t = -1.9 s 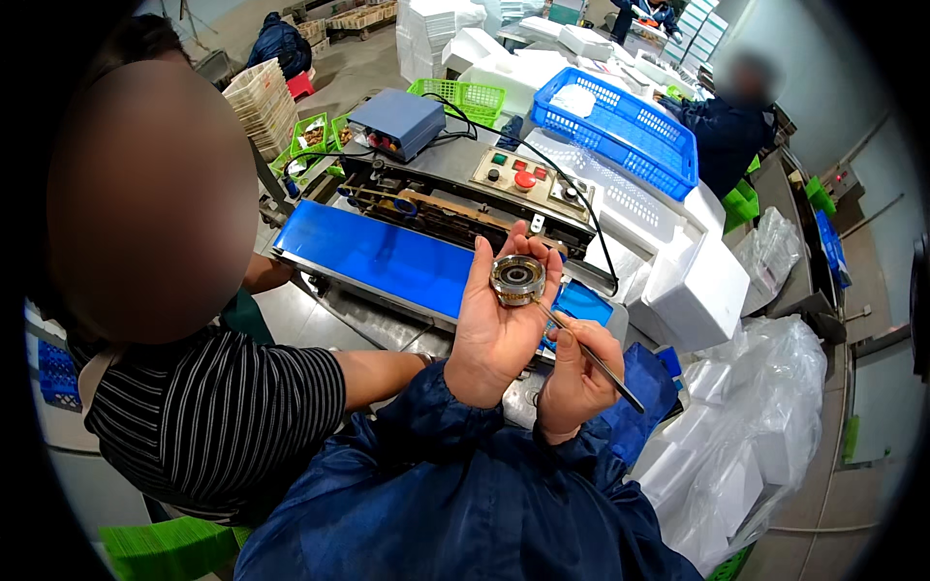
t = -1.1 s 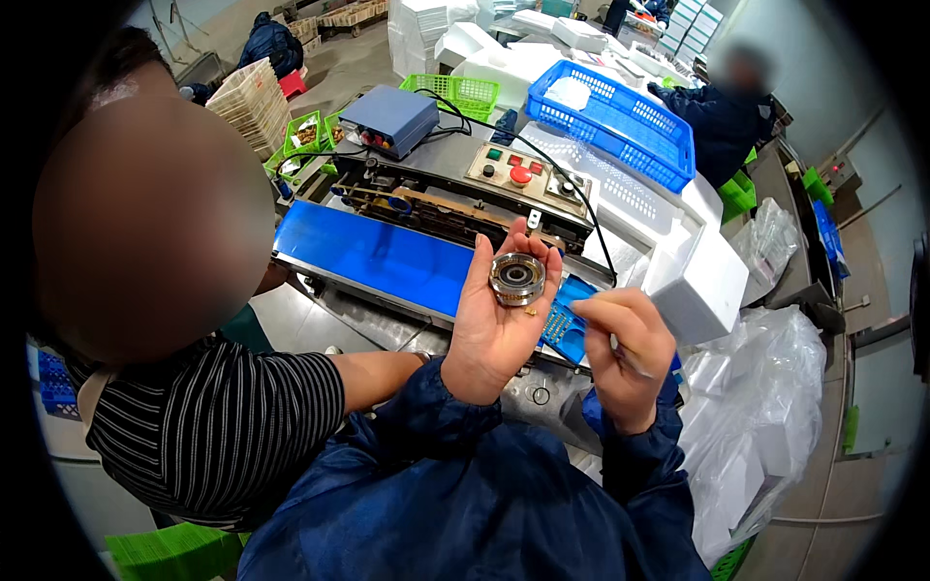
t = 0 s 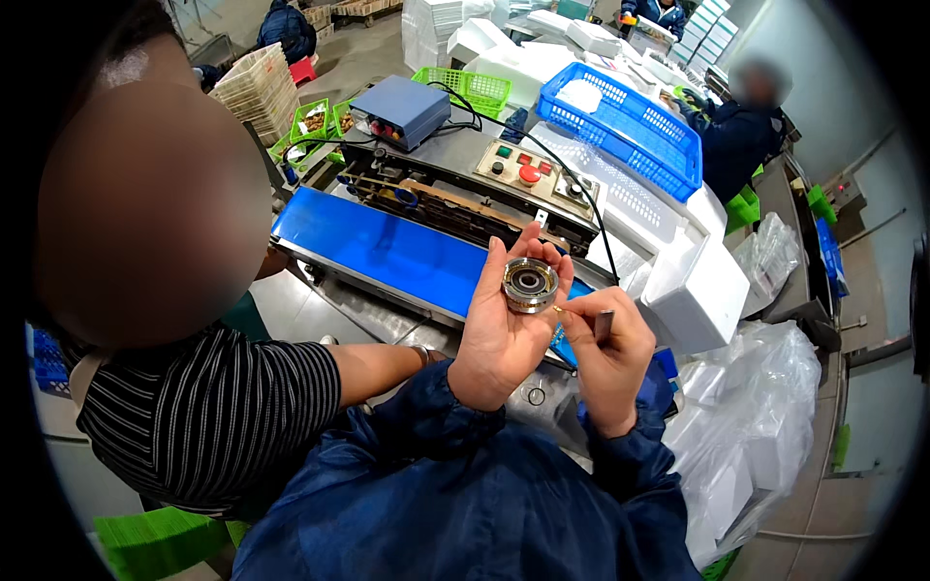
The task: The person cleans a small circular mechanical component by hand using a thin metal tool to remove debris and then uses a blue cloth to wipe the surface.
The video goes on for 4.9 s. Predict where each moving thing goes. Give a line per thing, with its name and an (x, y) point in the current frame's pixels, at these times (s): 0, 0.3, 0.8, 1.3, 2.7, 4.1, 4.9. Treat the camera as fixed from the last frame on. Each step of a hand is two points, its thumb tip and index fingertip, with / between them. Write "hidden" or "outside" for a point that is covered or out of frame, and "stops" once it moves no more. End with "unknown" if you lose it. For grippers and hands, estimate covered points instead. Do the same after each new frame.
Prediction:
metal tweezers: (602, 328) (589, 322) (585, 306) (604, 300) (652, 307) (591, 277) (589, 271)
left hand: (486, 238)/(534, 228) (485, 238)/(535, 229) (485, 243)/(533, 229) (487, 246)/(533, 236) (505, 245)/(555, 240) (509, 234)/(571, 243) (512, 234)/(570, 238)
right hand: (557, 319)/(567, 308) (551, 309)/(566, 315) (552, 309)/(565, 318) (553, 317)/(570, 294) (585, 322)/(605, 285) (557, 320)/(559, 284) (560, 308)/(560, 283)

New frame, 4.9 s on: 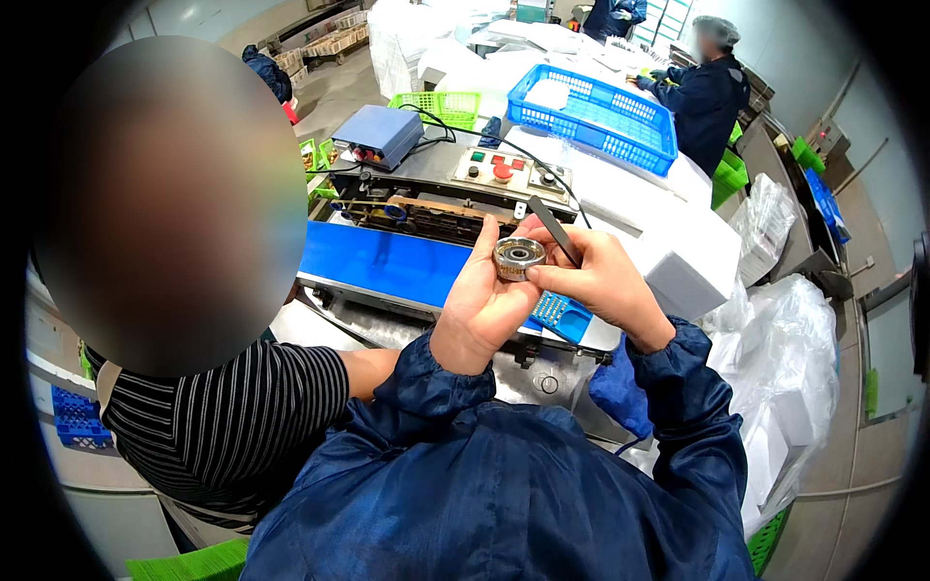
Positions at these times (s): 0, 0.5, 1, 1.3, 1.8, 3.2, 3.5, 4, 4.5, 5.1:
round metal type wheel: (519, 259) (521, 255) (514, 250) (523, 259) (529, 267) (503, 248) (488, 255) (495, 275) (507, 286) (491, 272)
metal tweezers: (557, 234) (555, 230) (602, 261) (582, 243) (565, 248) (515, 247) (499, 258) (552, 248) (537, 268) (520, 265)
left hand: (486, 219)/(540, 213) (487, 216)/(545, 211) (482, 208)/(539, 204) (490, 213)/(553, 212) (492, 219)/(558, 218) (440, 222)/(502, 192) (429, 236)/(464, 192) (459, 236)/(506, 210) (484, 239)/(543, 229) (443, 226)/(524, 210)
right hand: (534, 270)/(534, 252) (533, 265)/(534, 244) (560, 269)/(558, 242) (553, 278)/(549, 240) (543, 293)/(545, 257) (497, 267)/(514, 222) (483, 271)/(506, 227) (523, 301)/(523, 237) (525, 322)/(507, 257) (499, 296)/(501, 243)

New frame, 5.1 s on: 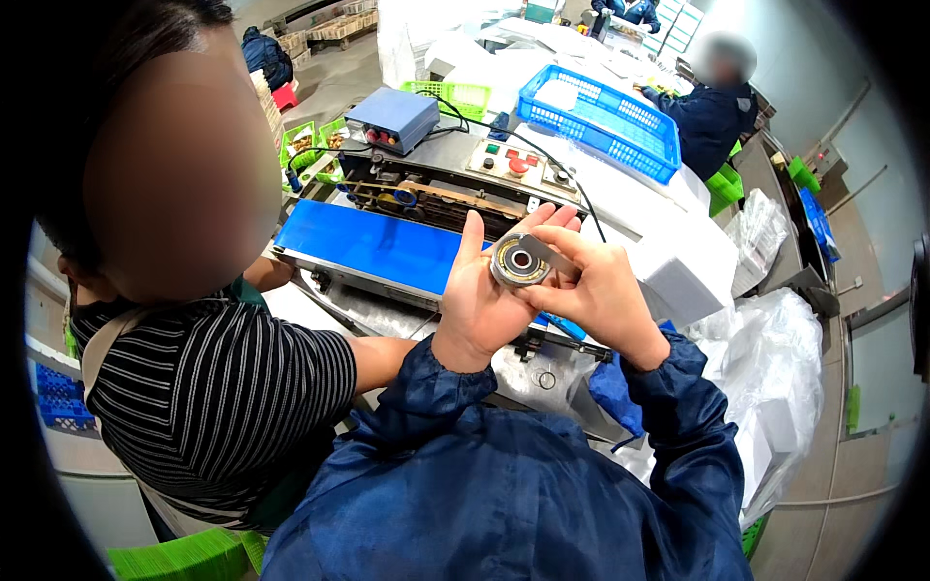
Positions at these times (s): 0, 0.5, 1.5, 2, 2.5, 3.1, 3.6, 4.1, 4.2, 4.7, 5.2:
round metal type wheel: (520, 261) (505, 258) (524, 270) (516, 269) (518, 281) (531, 304) (547, 293) (562, 283) (573, 280) (569, 272) (621, 298)
metal tweezers: (552, 257) (532, 256) (586, 247) (692, 223) (616, 274) (619, 316) (620, 310) (655, 279) (666, 279) (684, 304) (707, 346)
left hand: (473, 212)/(554, 204) (461, 222)/(502, 192) (497, 231)/(539, 216) (486, 231)/(523, 212) (485, 242)/(520, 222) (501, 252)/(549, 238) unknown
right hand: (530, 286)/(534, 233) (506, 281)/(519, 238) (546, 284)/(546, 244) (687, 234)/(649, 239) (582, 292)/(575, 265) (566, 334)/(566, 306) (574, 331)/(573, 305) (617, 294)/(616, 275) (630, 290)/(630, 272) (650, 307)/(653, 287) (665, 341)/(680, 314)

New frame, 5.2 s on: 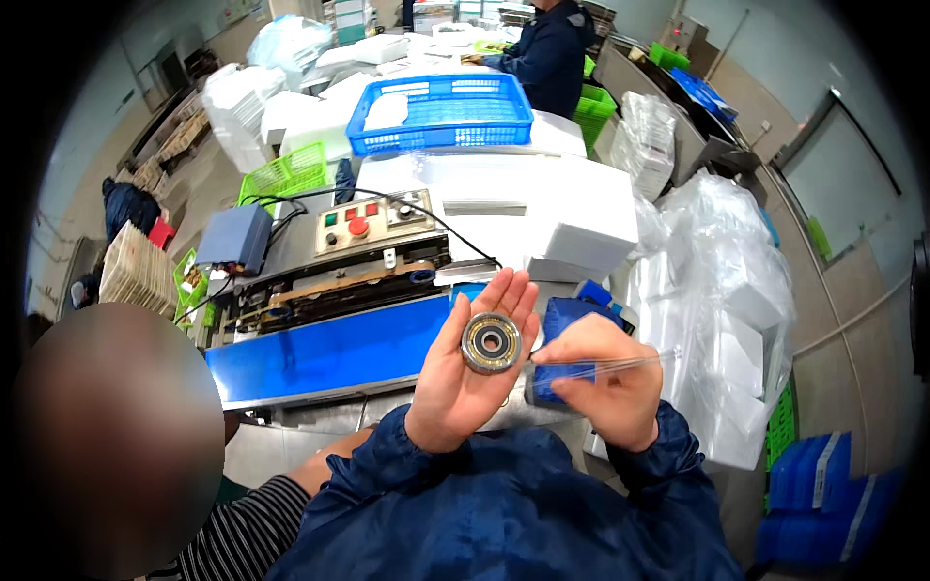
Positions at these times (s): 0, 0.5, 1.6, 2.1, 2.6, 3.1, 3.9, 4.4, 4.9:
round metal type wheel: (491, 343) (531, 355) hidden (529, 364) (533, 371) (531, 373) (527, 372) (512, 355) (423, 320)
metal tweezers: (599, 367) (608, 414) (604, 420) (609, 374) (598, 346) (588, 336) (591, 337) (622, 331) (521, 365)
left hand: (460, 294)/(508, 272) (497, 301)/(550, 283) unknown
right hand: (547, 383)/(550, 351) (554, 409)/(568, 382) (547, 416)/(561, 391) (552, 396)/(557, 371) (565, 369)/(564, 354) (564, 354)/(557, 345) (564, 359)/(562, 345) (606, 339)/(602, 325) (464, 362)/(477, 349)

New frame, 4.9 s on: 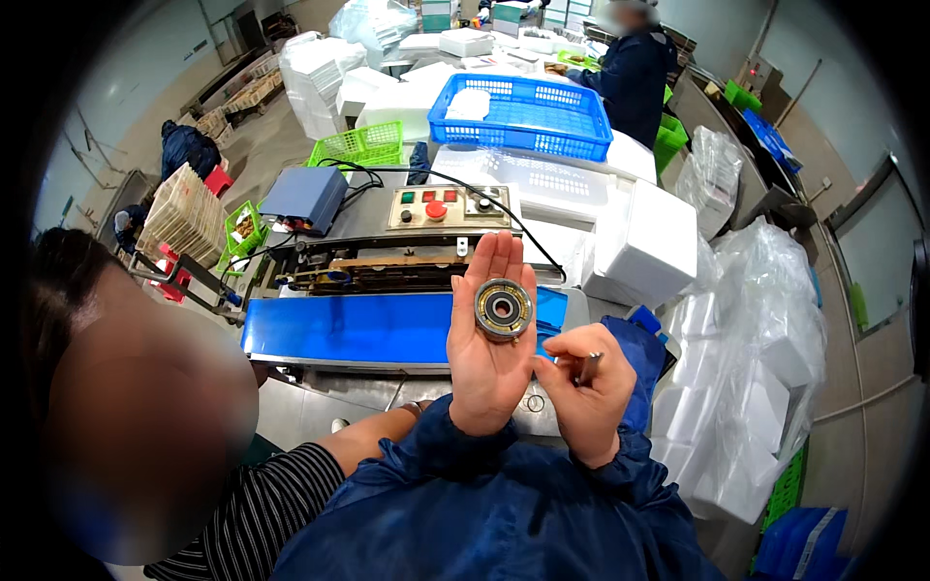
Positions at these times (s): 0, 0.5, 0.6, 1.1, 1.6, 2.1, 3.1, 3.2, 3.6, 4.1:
round metal type wheel: (503, 309) (481, 312) (480, 312) (463, 312) (427, 388) (427, 391) (416, 396) (419, 393) stops
metal tweezers: (589, 369) (542, 348) (540, 347) (606, 330) (563, 326) (536, 332) (553, 320) (590, 324) (573, 353) (573, 368)
left hand: (454, 273)/(492, 235) (425, 288)/(456, 239) (424, 289)/(455, 240) (410, 285)/(446, 245) (383, 362)/(414, 321) (382, 368)/(411, 327) (372, 375)/(400, 336) (375, 373)/(403, 334) (382, 375)/(411, 339) (382, 377)/(411, 342)
right hand: (535, 357)/(551, 346) (505, 346)/(513, 335) (505, 344)/(514, 334) (560, 339)/(568, 333) (553, 342)/(558, 340) (540, 339)/(543, 332) (547, 332)/(549, 328) (568, 328)/(565, 328) (552, 364)/(552, 363) (552, 372)/(554, 373)

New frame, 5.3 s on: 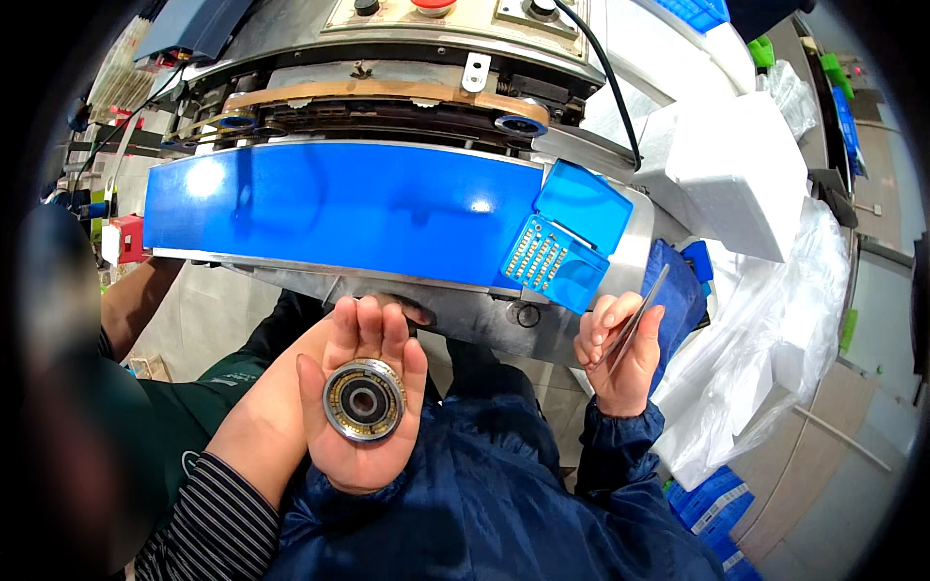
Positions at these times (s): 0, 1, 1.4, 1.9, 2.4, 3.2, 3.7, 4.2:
round metal type wheel: hidden (361, 398) (388, 391) (470, 404) (466, 426) (484, 392) (479, 352) (477, 368)
metal tweezers: (636, 320) (585, 301) (629, 311) (609, 454) (581, 443) (723, 454) (633, 511) (591, 512)
tiny brass type piece: hidden hidden (549, 281) (528, 365) (524, 395) (615, 432) (548, 488) (504, 484)
right hand: (666, 306)/(610, 322) (546, 286)/(550, 275) (603, 295)/(598, 286) (551, 419)/(577, 420) (567, 407)/(558, 399) (627, 436)/(633, 440) (551, 487)/(571, 495) (516, 476)/(533, 495)

